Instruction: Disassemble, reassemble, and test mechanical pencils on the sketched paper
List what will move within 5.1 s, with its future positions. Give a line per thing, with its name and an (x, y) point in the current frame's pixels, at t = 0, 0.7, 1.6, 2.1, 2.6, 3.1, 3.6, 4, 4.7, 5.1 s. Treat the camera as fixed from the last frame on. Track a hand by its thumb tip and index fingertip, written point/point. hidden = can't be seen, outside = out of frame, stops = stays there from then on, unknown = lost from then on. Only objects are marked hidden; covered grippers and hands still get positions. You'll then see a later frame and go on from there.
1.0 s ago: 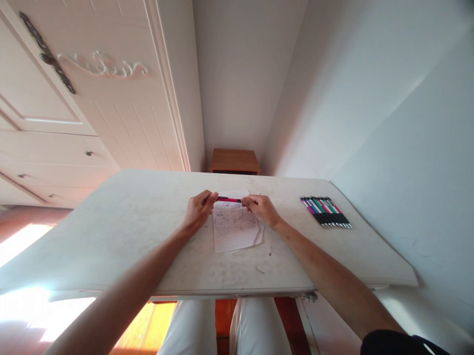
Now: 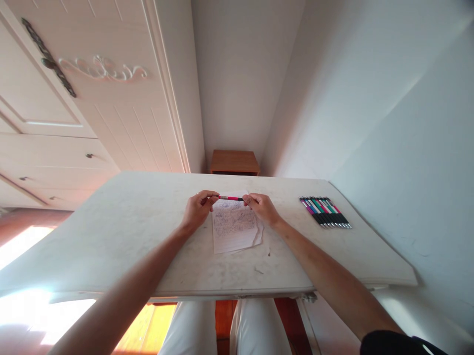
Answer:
black pencil grip section: (242, 199) (242, 199) (240, 201) (241, 199) (241, 199) (241, 201) (243, 201) (245, 201) (247, 202) (252, 198)
left hand: (217, 196)/(218, 198) (218, 197)/(217, 199) (214, 194)/(214, 207) (218, 197)/(217, 203) (223, 201)/(218, 190) (217, 194)/(215, 208) (215, 192)/(215, 208) (217, 194)/(217, 207) (219, 197)/(216, 211) (214, 193)/(213, 207)
right hand: (244, 195)/(245, 207) (244, 196)/(245, 207) (242, 197)/(243, 207) (242, 197)/(243, 207) (242, 197)/(243, 206) (241, 201)/(241, 204) (240, 204)/(242, 201) (239, 206)/(238, 197) (240, 204)/(238, 204) (245, 201)/(243, 200)

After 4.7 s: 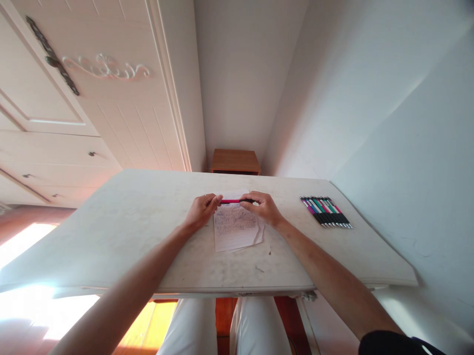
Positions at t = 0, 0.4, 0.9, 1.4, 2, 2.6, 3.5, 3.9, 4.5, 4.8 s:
pink pencil barrel: (228, 201) (224, 197) (220, 197) (213, 200) (211, 201) (208, 202) hidden hidden hidden hidden
black pencil grip section: (248, 201) (254, 197) (259, 195) (264, 198) (264, 200) (272, 194) (268, 196) stops
thin dark lead tube: hidden (239, 197) (244, 198) (248, 204) (241, 210) (241, 210) (240, 212) (238, 206) stops
left hand: (221, 195)/(217, 210) (216, 192)/(214, 205) (212, 193)/(212, 199) (208, 195)/(211, 196) (206, 197)/(208, 198) (207, 202)/(206, 199) (228, 212)/(229, 213) (227, 207)/(228, 209) stops
right hand: (242, 203)/(240, 203) (247, 199)/(245, 199) (253, 199)/(252, 198) (258, 203)/(255, 202) (258, 205)/(255, 204) (266, 198)/(263, 195) (269, 199)/(268, 197) (262, 193)/(261, 192) (248, 207)/(246, 207) (251, 207)/(249, 208)

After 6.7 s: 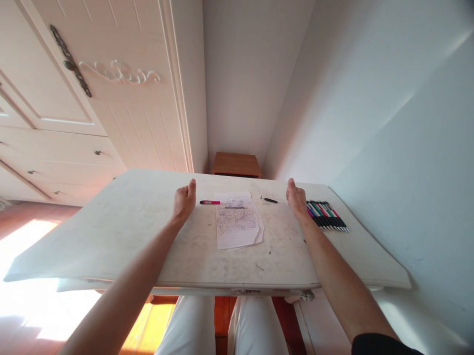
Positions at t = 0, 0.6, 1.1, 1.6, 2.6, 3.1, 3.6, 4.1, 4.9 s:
pink pencil barrel: (210, 202) (210, 202) (210, 202) (207, 187) (213, 197) (211, 196) (213, 196) (217, 199) (212, 188)
left hand: (194, 180)/(188, 197) (196, 185)/(188, 199) (213, 205)/(212, 200) (206, 188)/(209, 192) (217, 199)/(212, 196) (215, 198)/(213, 194) (217, 196)/(217, 194) (220, 200)/(221, 197) (212, 188)/(216, 189)
right hand: (291, 179)/(290, 197) (289, 182)/(276, 181) (264, 193)/(260, 182) (247, 206)/(243, 203) (242, 204)/(238, 202) (232, 199)/(231, 202) (232, 196)/(230, 196) (230, 200)/(227, 193) (240, 207)/(240, 205)

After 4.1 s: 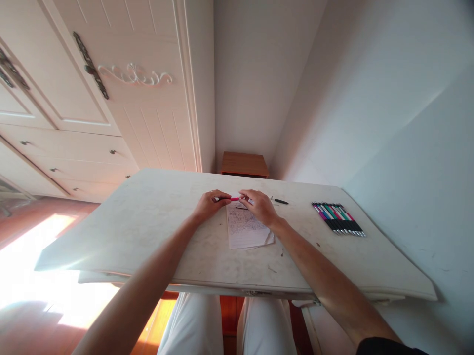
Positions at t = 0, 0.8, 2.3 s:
pink pencil barrel: (228, 199) (224, 188) (228, 202)
left hand: (231, 200)/(232, 197) (224, 188)/(227, 189) (231, 202)/(231, 201)
right hand: (240, 200)/(238, 193) (251, 207)/(251, 205) (253, 203)/(253, 206)

